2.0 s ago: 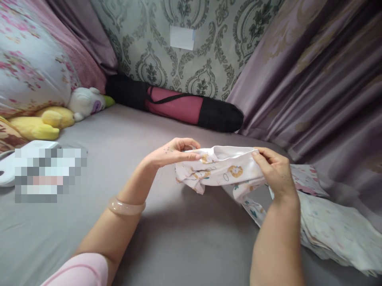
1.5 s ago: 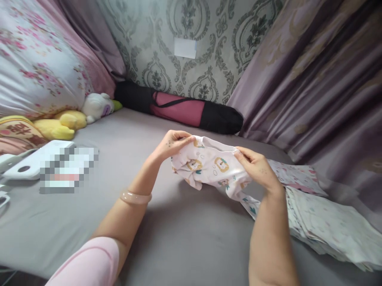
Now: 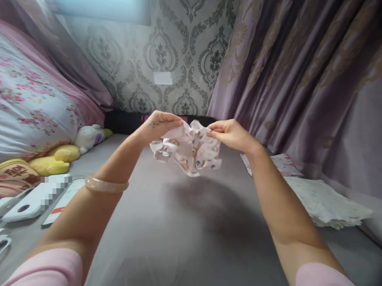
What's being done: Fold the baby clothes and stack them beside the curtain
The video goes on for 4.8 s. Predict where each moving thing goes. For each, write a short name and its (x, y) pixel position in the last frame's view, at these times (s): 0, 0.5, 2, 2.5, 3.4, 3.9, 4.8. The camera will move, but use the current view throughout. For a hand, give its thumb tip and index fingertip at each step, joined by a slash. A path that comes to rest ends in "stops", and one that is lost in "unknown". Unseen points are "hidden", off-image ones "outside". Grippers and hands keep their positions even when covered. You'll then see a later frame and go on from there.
white lion-print baby shirt: (192, 149) (191, 147) (191, 168) (185, 209) (184, 190) (184, 190) (182, 185)
left hand: (178, 115)/(177, 117) (170, 109)/(170, 113) (135, 128)/(142, 109) (164, 154)/(163, 156) (170, 154)/(169, 156) (176, 156)/(174, 157) (176, 157)/(174, 154)
right hand: (211, 123)/(212, 121) (217, 116)/(217, 115) (246, 136)/(243, 132) (209, 159)/(212, 163) (201, 159)/(201, 161) (195, 158)/(195, 158) (221, 179)/(228, 182)

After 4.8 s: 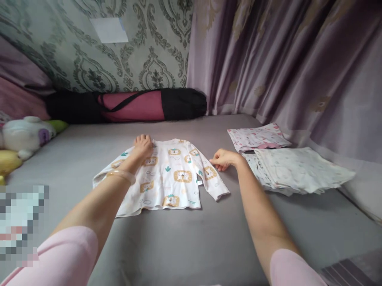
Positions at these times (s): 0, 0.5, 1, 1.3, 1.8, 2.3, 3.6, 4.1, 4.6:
left hand: (153, 142)/(151, 140) (184, 146)/(190, 144) (191, 148)/(191, 144) (192, 149)/(191, 144) (194, 151)/(194, 143) (196, 152)/(197, 146) (186, 159)/(187, 151) (132, 156)/(134, 152) (117, 162)/(110, 160)
right hand: (206, 161)/(213, 163) (213, 155)/(215, 155) (222, 160)/(229, 161) (232, 143)/(232, 141) (243, 145)/(236, 138) (222, 146)/(219, 141) (218, 148)/(224, 145) (200, 149)/(199, 143) (171, 151)/(176, 143)

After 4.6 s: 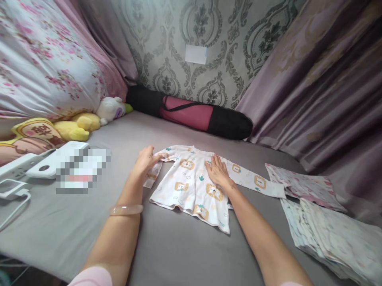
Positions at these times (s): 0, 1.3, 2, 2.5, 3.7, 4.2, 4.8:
left hand: (162, 154)/(156, 149) (136, 152)/(139, 150) (128, 148)/(118, 147) (132, 138)/(129, 138) (171, 153)/(175, 151) (141, 146)/(141, 140) (145, 147)/(140, 142)
right hand: (207, 163)/(212, 156) (175, 152)/(179, 147) stops

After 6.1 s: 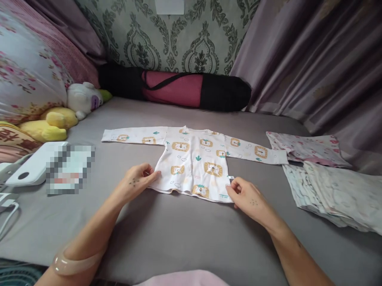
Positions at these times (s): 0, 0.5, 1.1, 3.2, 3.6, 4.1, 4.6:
left hand: (161, 172)/(152, 178) (159, 177)/(158, 177) (154, 182)/(156, 180) unknown
right hand: (228, 188)/(232, 192) (232, 194)/(225, 188) (233, 198)/(232, 199) (165, 156)/(169, 143) (160, 162)/(163, 148) unknown

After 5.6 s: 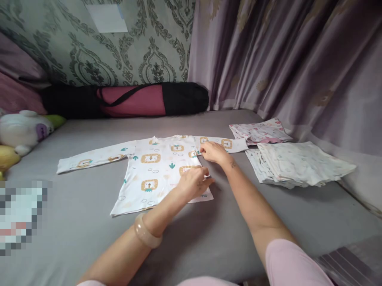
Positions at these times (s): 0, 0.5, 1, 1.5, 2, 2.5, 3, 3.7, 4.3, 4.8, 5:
left hand: (209, 180)/(206, 179) (202, 179)/(203, 179) (210, 186)/(210, 187) (193, 174)/(195, 173) (145, 172)/(144, 163) (130, 168)/(131, 161) (135, 166)/(134, 159) (136, 166)/(135, 160) (136, 166)/(135, 160) (140, 167)/(139, 161) (146, 169)/(146, 162)
right hand: (205, 152)/(201, 153) (209, 149)/(201, 150) (208, 147)/(202, 149) (195, 151)/(190, 146) (177, 168)/(176, 156) (185, 195)/(177, 178) (156, 160)/(157, 150) (154, 218)/(145, 199) (138, 197)/(134, 188) (131, 249)/(124, 227) (164, 199)/(162, 182)

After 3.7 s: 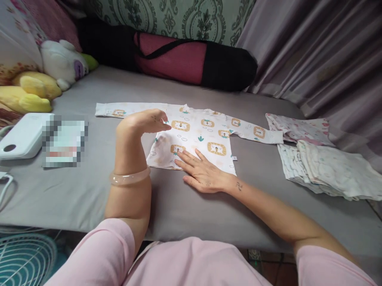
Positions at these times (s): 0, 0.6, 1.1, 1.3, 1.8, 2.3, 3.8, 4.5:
white lion-print baby shirt: (193, 141) (194, 141) (194, 141) (194, 141) (193, 142) (186, 145) stops
left hand: (173, 129)/(168, 123) (172, 129)/(168, 123) (175, 131)/(172, 125) (180, 135)/(178, 128) (186, 138)/(182, 134) (187, 136)/(182, 137) (228, 130)/(227, 122) (232, 134)/(228, 120)
right hand: (183, 179)/(175, 162) (172, 157)/(166, 149) (167, 197)/(158, 178) (195, 166)/(192, 150) (221, 197)/(207, 180) (282, 135)/(283, 136) (297, 111)/(297, 104) (270, 91)/(266, 83)

